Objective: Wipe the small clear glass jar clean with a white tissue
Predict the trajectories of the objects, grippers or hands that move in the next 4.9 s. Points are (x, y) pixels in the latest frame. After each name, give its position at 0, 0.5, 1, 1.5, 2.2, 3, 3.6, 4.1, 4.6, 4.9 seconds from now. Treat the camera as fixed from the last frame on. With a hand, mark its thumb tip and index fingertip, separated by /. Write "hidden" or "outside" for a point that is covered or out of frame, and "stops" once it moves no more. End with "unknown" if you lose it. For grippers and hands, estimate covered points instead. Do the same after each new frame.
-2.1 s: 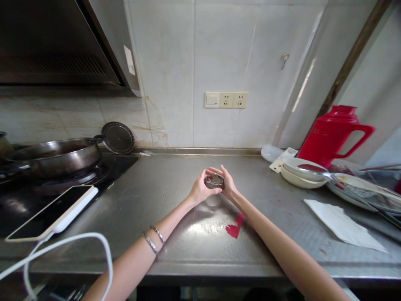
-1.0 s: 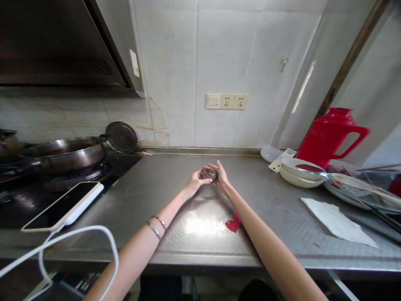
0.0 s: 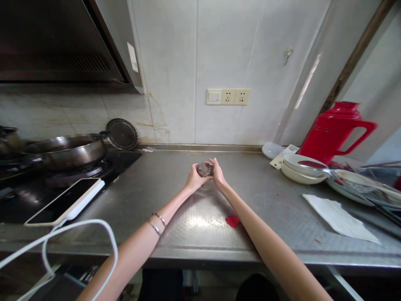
left hand: (213, 179)/(199, 165) (217, 183)/(211, 170) (215, 178)/(207, 170) (212, 176)/(201, 168) (215, 178)/(206, 170) (214, 177)/(211, 167) (216, 176)/(210, 169) (216, 175)/(211, 166) (219, 179)/(213, 170) (217, 178)/(209, 171)

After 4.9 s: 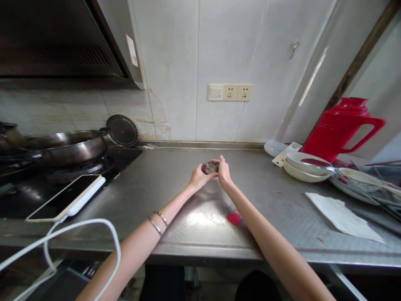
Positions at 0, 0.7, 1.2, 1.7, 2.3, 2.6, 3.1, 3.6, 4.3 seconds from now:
small folded white tissue: hidden hidden (217, 163) (219, 167) (222, 170) (216, 167) hidden hidden hidden
left hand: (218, 175)/(210, 168) (218, 175)/(213, 163) (213, 171)/(203, 162) (215, 172)/(205, 163) (218, 175)/(209, 165) (213, 171)/(201, 164) (218, 177)/(214, 164) stops

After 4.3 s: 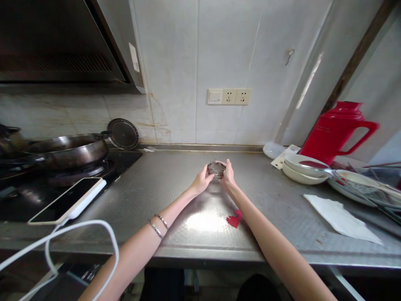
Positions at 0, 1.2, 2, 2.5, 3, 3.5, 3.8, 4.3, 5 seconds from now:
small clear glass jar: (216, 170) (215, 170) (201, 165) (203, 164) (204, 164) (206, 168) (205, 170) (219, 168) (273, 181)
small folded white tissue: hidden (221, 163) (209, 169) (215, 164) (218, 175) stops
left hand: (215, 176)/(211, 165) (216, 179)/(213, 165) (209, 170)/(199, 160) (209, 170)/(199, 159) (209, 169)/(202, 159) (210, 177)/(209, 164) (206, 181)/(206, 166) (221, 179)/(219, 163) (276, 193)/(271, 177)
right hand: (227, 158)/(216, 162) (227, 155)/(212, 161) (211, 161)/(206, 163) (216, 161)/(213, 162) (212, 165)/(210, 159) (210, 174)/(209, 164) (208, 177)/(207, 166) (222, 174)/(222, 163) (279, 188)/(277, 176)

